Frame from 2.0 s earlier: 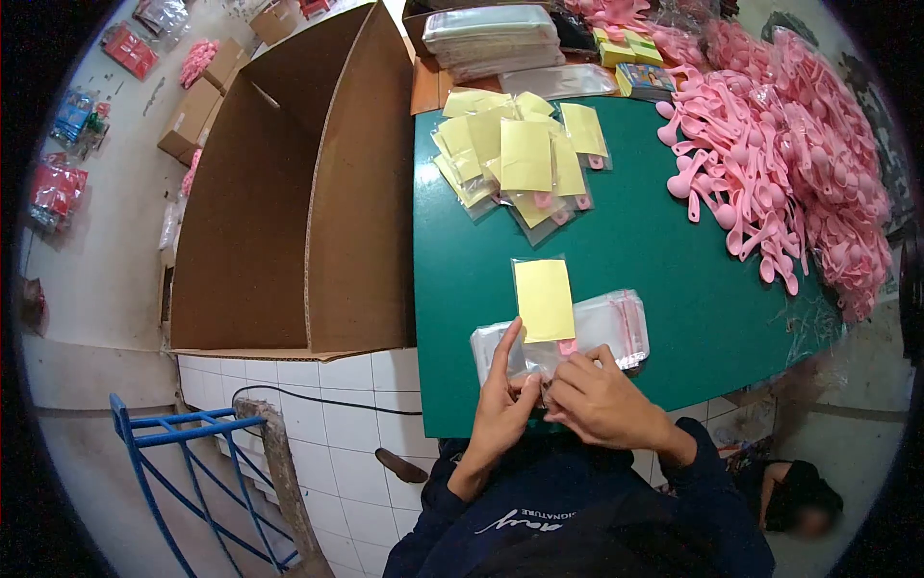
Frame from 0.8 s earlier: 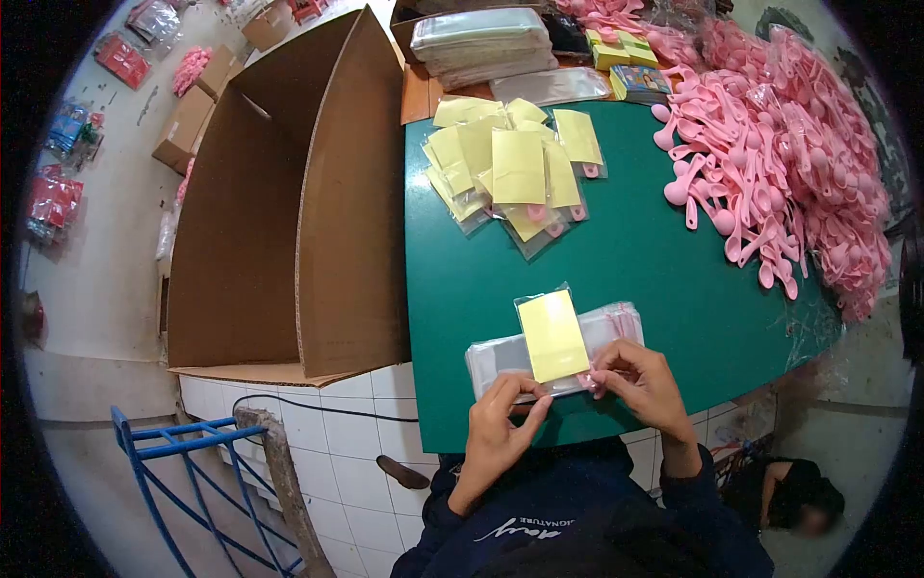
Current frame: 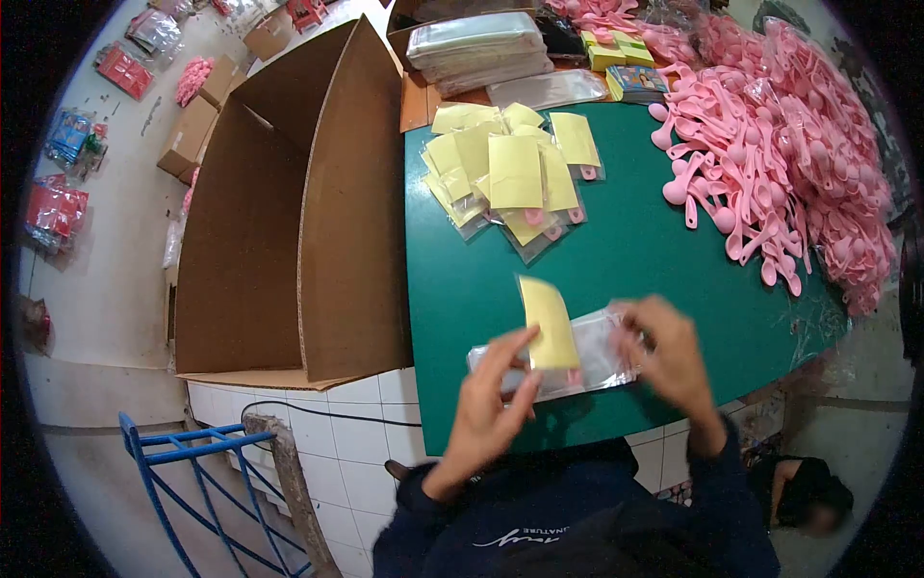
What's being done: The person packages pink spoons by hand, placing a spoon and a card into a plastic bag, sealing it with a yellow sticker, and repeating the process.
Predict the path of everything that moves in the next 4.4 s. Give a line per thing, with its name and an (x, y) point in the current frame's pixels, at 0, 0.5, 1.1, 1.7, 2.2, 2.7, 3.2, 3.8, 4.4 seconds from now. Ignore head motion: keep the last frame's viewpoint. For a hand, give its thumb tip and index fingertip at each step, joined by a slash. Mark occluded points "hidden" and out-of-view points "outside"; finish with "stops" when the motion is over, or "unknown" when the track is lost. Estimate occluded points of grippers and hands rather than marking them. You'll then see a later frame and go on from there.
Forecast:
filled clear packet with yellow card and pink spoon: (550, 335) (513, 170) stops
clear plastic bag: (585, 351) (571, 355) (569, 313) (551, 294) (576, 294) (558, 292) (543, 278) (558, 285) (573, 292)
pink plastic spoon: hidden hidden (634, 321) (619, 262) (602, 285) (549, 300) (534, 297) (547, 296) (567, 297)
picture card with yellow back: hidden hidden hidden hidden hidden (629, 77) (644, 69) (635, 206) (587, 285)
left hand: (536, 372)/(531, 325) (583, 337)/(575, 318) (567, 308)/(556, 296) (559, 293)/(545, 269) (569, 294)/(572, 282) (527, 272)/(559, 265) (516, 254)/(546, 253) (551, 250)/(569, 250) (579, 290)/(565, 220)
right hand: (630, 327)/(622, 301) (699, 214)/(695, 201) (654, 293)/(647, 288) (648, 241)/(677, 216) (621, 265)/(644, 238) (626, 75)/(625, 83) (657, 71)/(663, 62) (677, 220)/(666, 192) (607, 292)/(602, 276)

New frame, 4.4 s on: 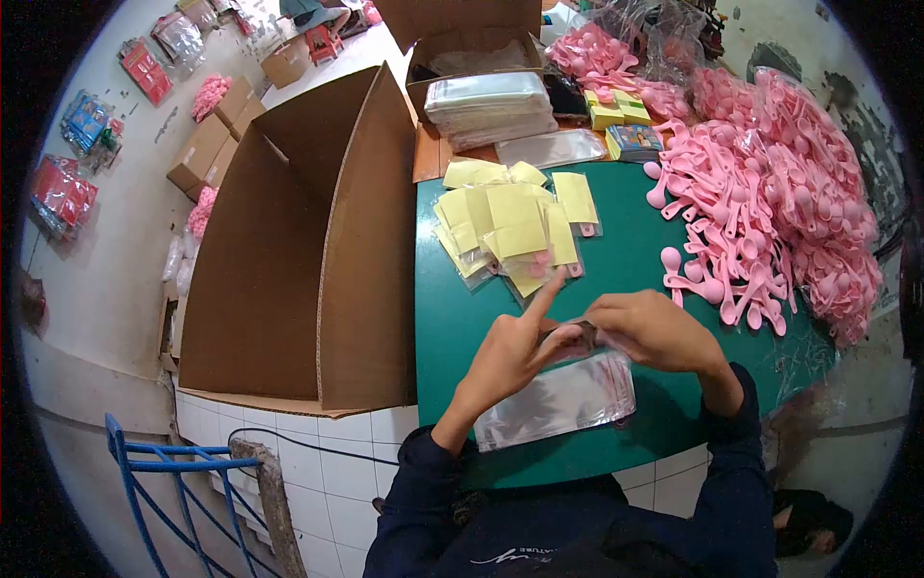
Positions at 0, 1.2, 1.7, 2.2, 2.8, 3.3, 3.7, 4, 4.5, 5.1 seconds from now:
clear plastic bag: (569, 340) (551, 357) (548, 365) (546, 373) (549, 396) (549, 396) (546, 396) (540, 362) (473, 240) (473, 240)
pink plastic spoon: (563, 344) (580, 373) (575, 387) (568, 397) (571, 424) (575, 430) (571, 431) (567, 407) (502, 264) (502, 264)
picture card with yellow back: (582, 334) (544, 347) (544, 355) (543, 360) (547, 385) (548, 390) (545, 392) (539, 353) (471, 234) (471, 234)
clear plastic bag: hidden hidden hidden hidden hidden hidden hidden (584, 386) (564, 392) (568, 374)
pink plastic spoon: (674, 277) (674, 277) (674, 277) (674, 277) (674, 277) (674, 277) (674, 277) (674, 277) (679, 283) (640, 364)
left hand: (574, 338)/(564, 276) (550, 435)/(533, 389) (545, 426)/(517, 378) (539, 435)/(545, 420) (530, 457)/(534, 437) (542, 441)/(534, 437) (536, 437)/(525, 413) (528, 401)/(513, 348) (578, 379)/(576, 360) (567, 361)/(555, 359)
right hand: (599, 340)/(595, 326) (580, 439)/(579, 423) (563, 455)/(560, 438) (709, 290)/(716, 272) (579, 438)/(584, 426) (582, 419)/(586, 414) (580, 420)/(576, 402) (634, 361)/(638, 334) (687, 303)/(691, 285) (670, 342)/(682, 334)

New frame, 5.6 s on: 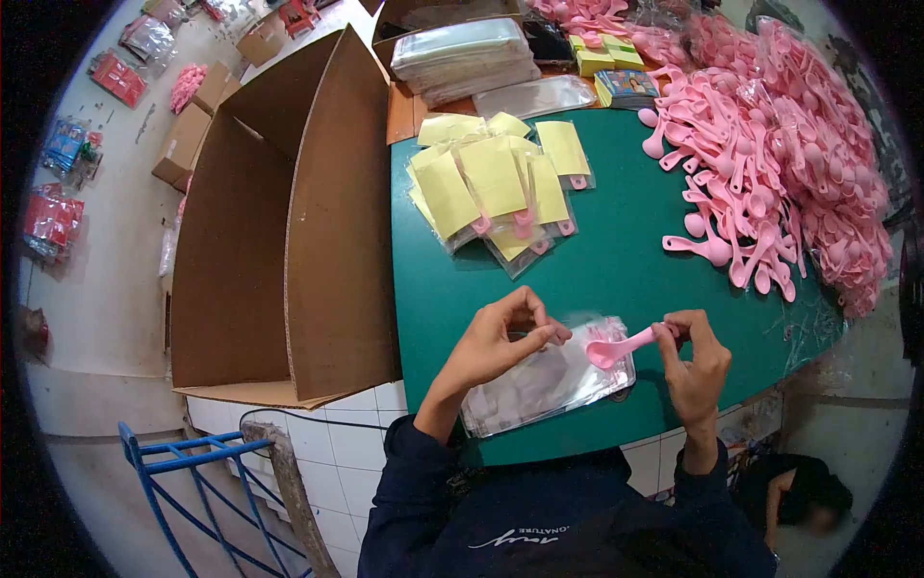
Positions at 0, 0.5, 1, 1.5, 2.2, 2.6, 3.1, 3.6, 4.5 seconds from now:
clear plastic bag: (563, 351) (551, 349) (566, 332) (545, 308) (530, 323) (540, 337) (568, 345) (574, 335) (531, 341)
pink plastic spoon: (628, 344) (625, 320) (598, 324) (547, 313) (530, 335) (536, 345) (554, 362) (568, 350) (556, 363)
picture card with yellow back: hidden hidden (619, 73) (629, 85) (602, 273) (612, 295) (604, 334) (575, 324) (527, 325)
left hand: (554, 330)/(543, 323) (565, 337)/(563, 305) (569, 324)/(583, 306) (534, 303)/(568, 303) (527, 282)/(551, 286) (543, 298)/(557, 299) (572, 332)/(577, 312) (546, 353)/(552, 284) (524, 416)/(504, 366)
right hand: (657, 327)/(670, 319) (669, 302)/(682, 290) (627, 297)/(641, 277) (633, 76)/(642, 78) (640, 261)/(631, 241) (646, 286)/(639, 264) (628, 339)/(627, 312) (610, 320)/(615, 307) (556, 428)/(552, 403)

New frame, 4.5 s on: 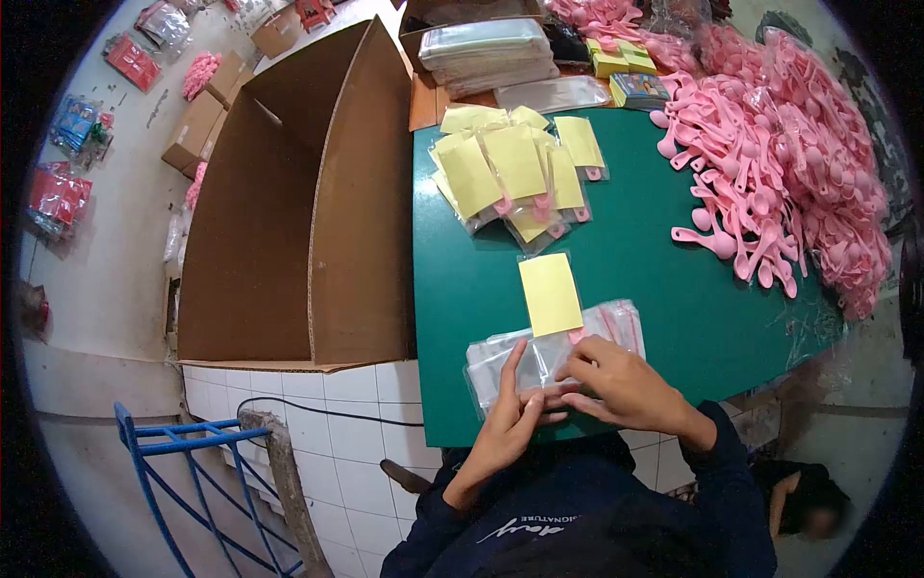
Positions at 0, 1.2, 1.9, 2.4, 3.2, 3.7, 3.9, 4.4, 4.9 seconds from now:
clear plastic bag: (553, 311) (554, 327) (553, 338) (549, 340) (589, 187) stops
pink plastic spoon: (575, 335) (578, 353) (579, 378) (574, 379) (608, 221) stops
picture card with yellow back: (550, 293) (550, 308) (552, 333) (547, 335) (588, 182) stops
clear plastic bag: hidden hidden hidden hidden (571, 344) (576, 343) (581, 340) (573, 323) (584, 314)
pink plastic spoon: (703, 240) (703, 240) (703, 240) (703, 240) (689, 235) (643, 317) (646, 323) (652, 284) (617, 293)
left hand: (540, 392)/(520, 343) (542, 391)/(562, 379) (544, 391)/(534, 382) (539, 392)/(527, 359) (587, 339)/(584, 309) (590, 318)/(587, 308) (586, 305)/(592, 295) (582, 305)/(590, 286) (592, 286)/(605, 277)
right hand: (572, 402)/(569, 376) (586, 377)/(587, 348) (586, 368)/(594, 363) (579, 371)/(578, 341) (694, 240)/(684, 216) (651, 308)/(659, 271) (652, 313)/(658, 281) (684, 270)/(693, 253) (636, 271)/(648, 238)

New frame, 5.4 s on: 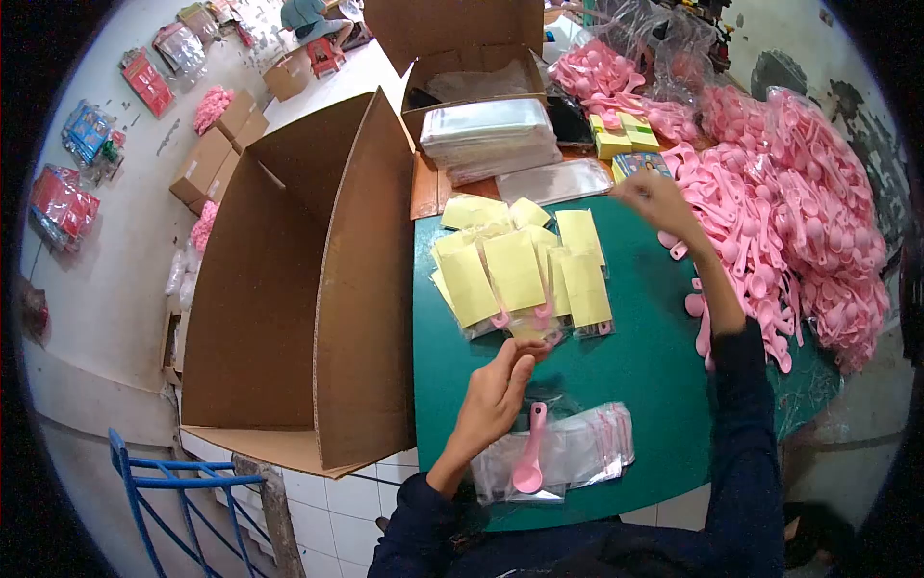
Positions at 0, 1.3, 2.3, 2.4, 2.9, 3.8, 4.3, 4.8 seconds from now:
clear plastic bag: (534, 433) (545, 438) (570, 386) (570, 385) (572, 381) (568, 396) (563, 401) (563, 419)
pink plastic spoon: (533, 448) (537, 472) (565, 415) (563, 413) (581, 406) (592, 420) (583, 427) (587, 442)
picture card with yellow back: (640, 165) (614, 421) (578, 389) (577, 388) (574, 382) (567, 386) (561, 386) (562, 405)
left hand: (531, 356)/(540, 356) (554, 436)/(549, 402) (530, 417)/(526, 371) (530, 410)/(523, 366) (522, 399)/(504, 354) (551, 472)/(543, 427) (544, 458)/(548, 434) (547, 482)/(557, 469)
right hand: (625, 193)/(629, 198) (661, 401)/(667, 391) (603, 404)/(624, 386) (606, 401)/(623, 390) (613, 396)/(613, 380) (576, 485)/(580, 471) (700, 429)/(703, 417) (587, 467)/(597, 447)

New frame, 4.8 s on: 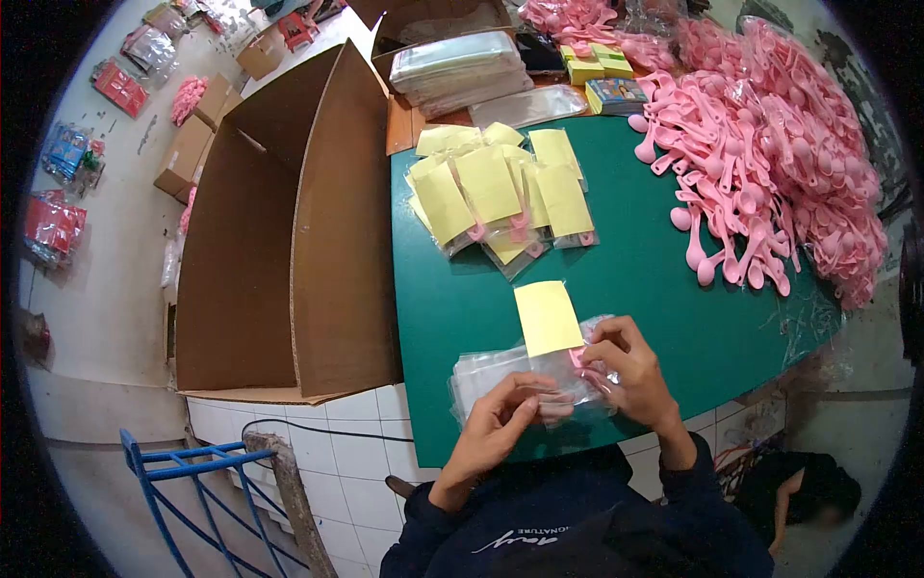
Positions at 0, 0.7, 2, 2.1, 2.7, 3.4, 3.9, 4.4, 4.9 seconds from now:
clear plastic bag: (553, 337) (551, 341) (500, 110) stops
pink plastic spoon: (579, 357) (581, 371) (495, 117) stops
picture card with yellow back: (549, 318) (548, 333) (500, 103) stops
clear plastic bag: hidden hidden (541, 358) (544, 356) (545, 349) (551, 335) (525, 305) (524, 295) (540, 316)
pink plastic spoon: hidden (691, 239) (702, 227) (702, 232) (596, 299) (543, 337) (511, 308) (509, 308) (520, 331)
picture card with yellow back: hidden hidden hidden hidden (610, 82) (610, 82) (615, 91) (586, 165) (584, 285)
left hand: (537, 397)/(546, 384) (546, 386)/(536, 380) (544, 338)/(534, 315) (546, 333)/(534, 318) (552, 334)/(553, 317) (554, 297)/(582, 312) (510, 288)/(553, 301) (532, 257)/(557, 266) (552, 284)/(560, 289)
right hand: (580, 382)/(588, 357) (587, 362)/(594, 358) (708, 254)/(713, 224) (710, 251)/(714, 227) (627, 279)/(619, 253) (593, 285)/(587, 273) (632, 86)/(641, 82) (633, 156)/(626, 116) (617, 270)/(612, 248)

